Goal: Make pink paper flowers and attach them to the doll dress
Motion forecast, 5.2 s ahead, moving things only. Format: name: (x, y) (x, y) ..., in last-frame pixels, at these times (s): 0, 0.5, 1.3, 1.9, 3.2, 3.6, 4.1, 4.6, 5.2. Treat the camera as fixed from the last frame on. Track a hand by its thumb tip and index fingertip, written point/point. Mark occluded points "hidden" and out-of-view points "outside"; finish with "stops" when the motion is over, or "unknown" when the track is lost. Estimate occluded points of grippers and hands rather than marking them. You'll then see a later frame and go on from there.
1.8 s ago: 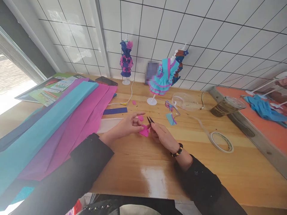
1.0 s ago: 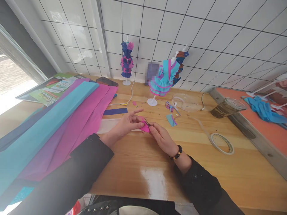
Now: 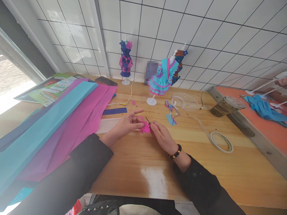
black thread snips: (149, 124) (151, 128) (154, 125) (154, 124) (155, 123) (155, 123) (154, 123) (157, 121) (153, 122)
small folded pink paper piece: (145, 127) (144, 136) (144, 128) (144, 131) (145, 124) (145, 123) (144, 124) (146, 121) (142, 119)
left hand: (144, 125)/(144, 110) (146, 132)/(148, 116) (145, 128)/(146, 114) (143, 131)/(147, 116) (145, 124)/(144, 127) (145, 125)/(143, 128) (146, 125)/(142, 130) (147, 124)/(146, 128) (142, 121)/(144, 122)
right hand: (152, 125)/(149, 130) (145, 132)/(146, 137) (147, 127)/(153, 133) (147, 127)/(154, 133) (145, 128)/(148, 131) (146, 127)/(147, 131) (147, 126)/(150, 131) (149, 123)/(151, 128) (154, 119)/(149, 127)

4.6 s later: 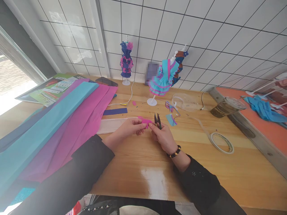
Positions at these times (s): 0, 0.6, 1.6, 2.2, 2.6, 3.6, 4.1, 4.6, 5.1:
black thread snips: (158, 122) (153, 123) (148, 126) (150, 125) (150, 125) (150, 125) (148, 126) stops
left hand: (148, 125)/(146, 129) (143, 121)/(144, 123) (144, 124)/(146, 125) (147, 123)/(148, 124) (147, 123)/(148, 124) (146, 124)/(148, 125) (144, 125)/(145, 128) stops
right hand: (150, 124)/(152, 128) (155, 120)/(149, 127) (149, 124)/(148, 133) (151, 122)/(149, 130) (151, 121)/(150, 130) (151, 123)/(150, 132) (150, 125)/(149, 135) (149, 127)/(149, 137) (149, 127)/(149, 137)

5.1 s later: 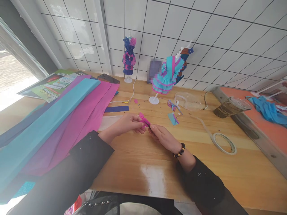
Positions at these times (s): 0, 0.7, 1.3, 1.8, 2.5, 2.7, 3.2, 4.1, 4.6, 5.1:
left hand: (146, 125)/(146, 128) (145, 124)/(146, 127) (145, 124)/(146, 127) (146, 123)/(146, 126) (147, 122)/(147, 126) (147, 123)/(147, 126) (147, 121)/(146, 125) (146, 122)/(147, 118) (145, 125)/(146, 116) (146, 123)/(147, 116)

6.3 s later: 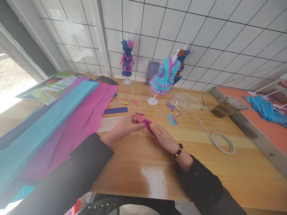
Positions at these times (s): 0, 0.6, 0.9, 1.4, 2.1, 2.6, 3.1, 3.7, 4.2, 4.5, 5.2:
left hand: (146, 125)/(145, 116) (147, 124)/(145, 124) (148, 126)/(146, 126) (148, 124)/(146, 127) (149, 125)/(145, 129) (149, 126)/(146, 130) stops

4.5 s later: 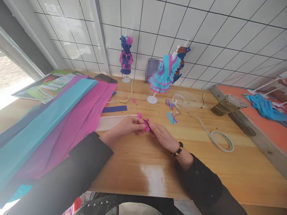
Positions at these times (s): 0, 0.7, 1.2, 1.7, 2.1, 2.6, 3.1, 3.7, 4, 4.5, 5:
small folded pink paper piece: (147, 126) (146, 127) (146, 127) (145, 127) (144, 128) (143, 128) (143, 128) (143, 128) (143, 130) stops

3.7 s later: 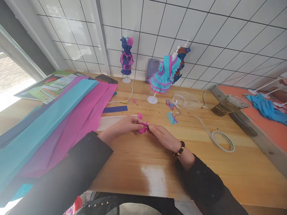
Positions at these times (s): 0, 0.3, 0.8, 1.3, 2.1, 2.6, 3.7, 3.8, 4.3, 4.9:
black thread snips: (146, 126) (146, 127) (146, 127) (146, 127) (147, 127) (147, 127) (159, 116) (158, 117) (153, 124) (156, 120)
small folded pink paper piece: (143, 128) (143, 130) (143, 131) (143, 131) (143, 130) (143, 131) (142, 130) (143, 131) (143, 135) (145, 125)
left hand: (145, 128)/(144, 131) (145, 129)/(145, 132) (145, 130)/(145, 133) (145, 130)/(145, 132) (146, 130)/(145, 133) (146, 129)/(145, 133) (145, 128)/(144, 132) (145, 130)/(143, 133) (144, 133)/(143, 136) (148, 126)/(146, 130)
right hand: (150, 126)/(151, 135) (149, 126)/(153, 136) (148, 127)/(150, 137) (149, 127)/(152, 136) (149, 126)/(154, 136) (149, 126)/(153, 136) (156, 117)/(152, 122) unknown

